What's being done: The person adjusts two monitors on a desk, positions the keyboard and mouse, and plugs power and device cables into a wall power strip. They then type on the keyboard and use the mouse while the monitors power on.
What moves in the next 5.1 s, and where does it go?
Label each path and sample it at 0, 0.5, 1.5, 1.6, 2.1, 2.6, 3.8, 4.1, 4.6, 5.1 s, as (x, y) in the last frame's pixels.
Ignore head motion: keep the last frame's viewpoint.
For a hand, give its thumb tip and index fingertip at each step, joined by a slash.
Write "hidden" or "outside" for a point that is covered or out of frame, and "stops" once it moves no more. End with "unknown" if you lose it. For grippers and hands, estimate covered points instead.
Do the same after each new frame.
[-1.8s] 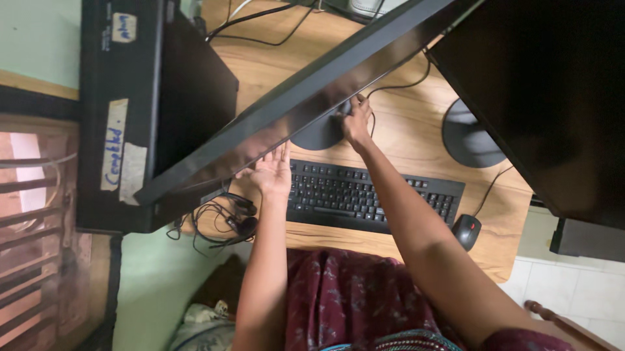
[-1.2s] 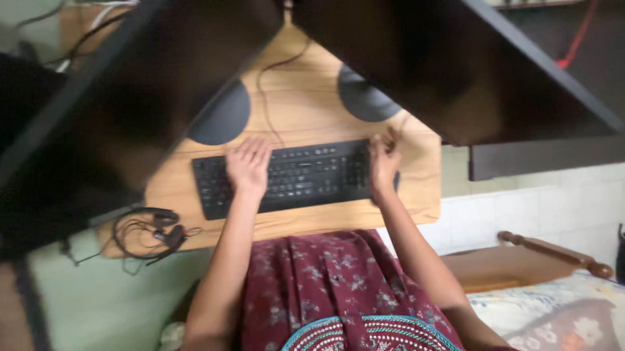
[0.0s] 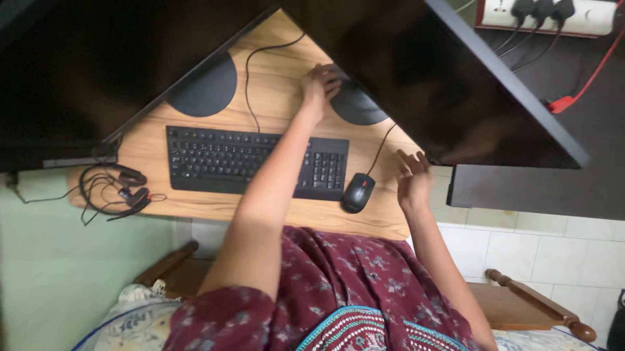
black Lenovo monitor: (435, 78) (470, 148) stops
black keyboard: (256, 163) (263, 173) (263, 170) (264, 171) (265, 173) (262, 174) (254, 166) (277, 158) (280, 153) (274, 159)
black wired mouse: (357, 192) (357, 192) (359, 189) (360, 190) (362, 192) (363, 193) (367, 187) (382, 184) stops
left hand: (318, 64)/(332, 66) (265, 136)/(266, 127) (283, 173)/(271, 144) (298, 205)/(300, 156) (293, 213)/(321, 159) (290, 213)/(318, 160) (276, 205)/(269, 156) (207, 158)/(171, 146) (194, 154)/(182, 145) (195, 157)/(182, 150)
right hand: (415, 161)/(415, 152) (331, 162)/(350, 139) (359, 181)/(373, 155) (352, 199)/(369, 166) (346, 211)/(362, 176) (350, 212)/(365, 176) (352, 198)/(367, 175) (350, 171)/(364, 160) (350, 162)/(357, 159) (345, 166)/(360, 156)

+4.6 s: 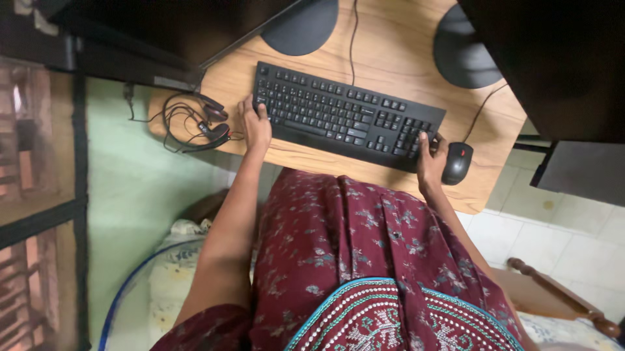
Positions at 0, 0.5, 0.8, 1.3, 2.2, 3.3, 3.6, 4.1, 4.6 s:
black keyboard: (347, 117) (336, 123) (324, 118) (336, 121) stops
black wired mouse: (456, 163) (456, 163) (448, 157) (457, 148) (449, 162) stops
left hand: (261, 105)/(252, 94) (263, 109)/(251, 99) (289, 111)/(261, 86) (359, 120)/(349, 88) (420, 148)/(419, 127) (570, 158)/(560, 137) (551, 83)/(507, 76) (562, 80)/(529, 61) (580, 81)/(520, 72)
right hand: (423, 136)/(431, 134) (417, 140)/(435, 132) (434, 158)/(465, 140) (441, 154)/(463, 134) (498, 165)/(504, 155) outside outside (581, 64)/(578, 53) (524, 69)/(535, 7)

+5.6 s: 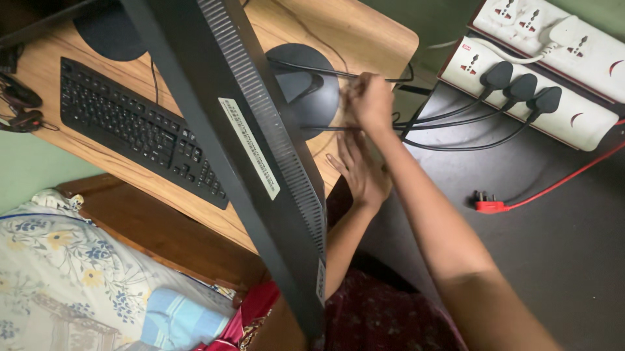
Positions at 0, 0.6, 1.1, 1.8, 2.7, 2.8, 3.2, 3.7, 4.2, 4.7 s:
black wired mouse: (251, 221) (251, 221) (251, 221) (274, 207) hidden hidden hidden hidden hidden hidden
black monitor cable: (347, 75) (348, 81) (357, 98) (357, 98) (347, 77) (349, 81) (346, 69) (359, 44) (353, 52) (353, 52)
left hand: (390, 160)/(354, 132) (391, 164)/(355, 135) (381, 188)/(366, 164) (292, 205)/(268, 187) (381, 147)/(362, 119) (373, 144)/(360, 120) (363, 143)/(363, 128) (365, 145)/(364, 126) (359, 144)/(366, 123) (356, 146)/(365, 130)
right hand: (349, 91)/(353, 90) (335, 99)/(344, 94) (347, 142)/(350, 138) (332, 150)/(329, 147) (356, 87)/(352, 76) (363, 82)/(358, 79) (357, 73)/(358, 67) (389, 45)/(393, 34) (391, 100)/(389, 85) (374, 136)/(376, 137)

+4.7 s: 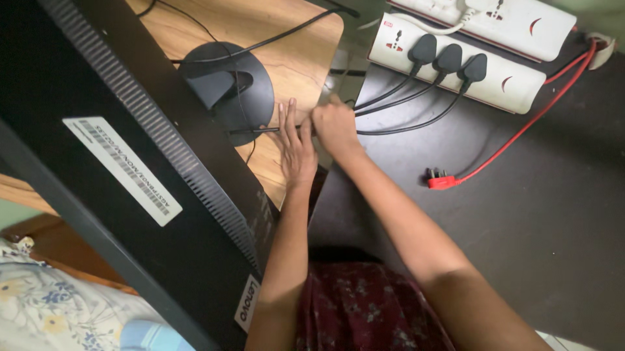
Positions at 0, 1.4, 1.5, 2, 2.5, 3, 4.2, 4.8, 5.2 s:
black monitor cable: (278, 37) (278, 37) (278, 37) (278, 37) (278, 37) (278, 37) (278, 37) (259, 12) (248, 13)
black monitor power cable: (273, 130) (285, 97) (287, 95) (287, 95) (287, 95) (284, 91) (290, 79) (278, 54) (281, 57)
left hand: (302, 135)/(307, 116) (313, 106)/(298, 80) (312, 102)/(296, 76) (310, 100)/(296, 77) (308, 100)/(295, 78) (306, 82)/(310, 75) (311, 80)/(305, 70) (312, 99)/(304, 89) (309, 107)/(305, 92)
right hand: (319, 121)/(322, 122) (340, 96)/(328, 71) (340, 110)/(341, 82) (350, 129)/(351, 107) (363, 123)/(364, 106) (345, 155)/(345, 140) (337, 36)/(334, 34) (292, 2)/outside (337, 29)/(324, 7)

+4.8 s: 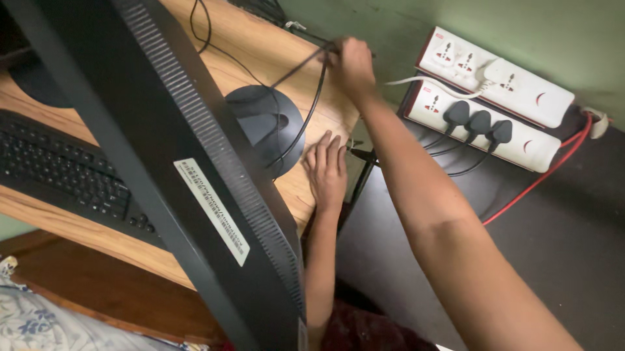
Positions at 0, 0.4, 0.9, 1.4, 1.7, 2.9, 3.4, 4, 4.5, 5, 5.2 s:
red plug with cord: (463, 244) (463, 244) (463, 244) (463, 244) (463, 244) (463, 244) (463, 244) (466, 244) (574, 312) (598, 344) (538, 317)
left hand: (344, 147)/(338, 137) (340, 153)/(339, 140) (326, 169)/(335, 148) (326, 163)/(333, 145) (330, 166)/(336, 147) (321, 158)/(326, 139) (386, 118)/(383, 97) (373, 237)/(390, 212) (364, 229)/(371, 205) (415, 252)/(415, 227) (482, 276)/(480, 248)
right hand: (330, 57)/(329, 52) (376, 89)/(366, 70) (401, 202)/(390, 174) (405, 182)/(391, 164) (388, 185)/(392, 163) (378, 167)/(378, 152) (498, 171)/(528, 162) (442, 229)/(454, 212) (519, 273)/(540, 266) (533, 289)/(547, 280) (510, 281)/(513, 270)

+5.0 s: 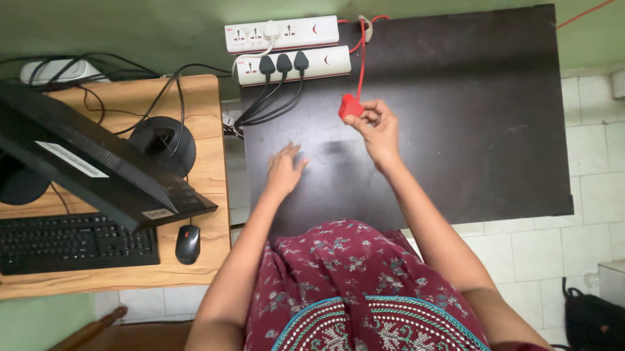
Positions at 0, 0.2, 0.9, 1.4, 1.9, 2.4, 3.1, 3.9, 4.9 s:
red plug with cord: (351, 107) (326, 121) (318, 97) outside outside outside (288, 15) (288, 16) (278, 18)
left hand: (307, 159)/(299, 144) (324, 134)/(318, 120) (317, 121)/(312, 106) (299, 105)/(282, 75) (294, 101)/(273, 78) (317, 83)/(314, 73) (312, 117)/(310, 101) (316, 118)/(311, 101) (317, 119)/(313, 101)
right hand: (347, 117)/(356, 107) (336, 123)/(338, 117) (320, 115)/(327, 93) (287, 13)/(298, 6) (336, 10)/(336, 11) (317, 9)/(315, 8) (296, 29)/(305, 19) (298, 29)/(304, 23) (293, 36)/(295, 19)

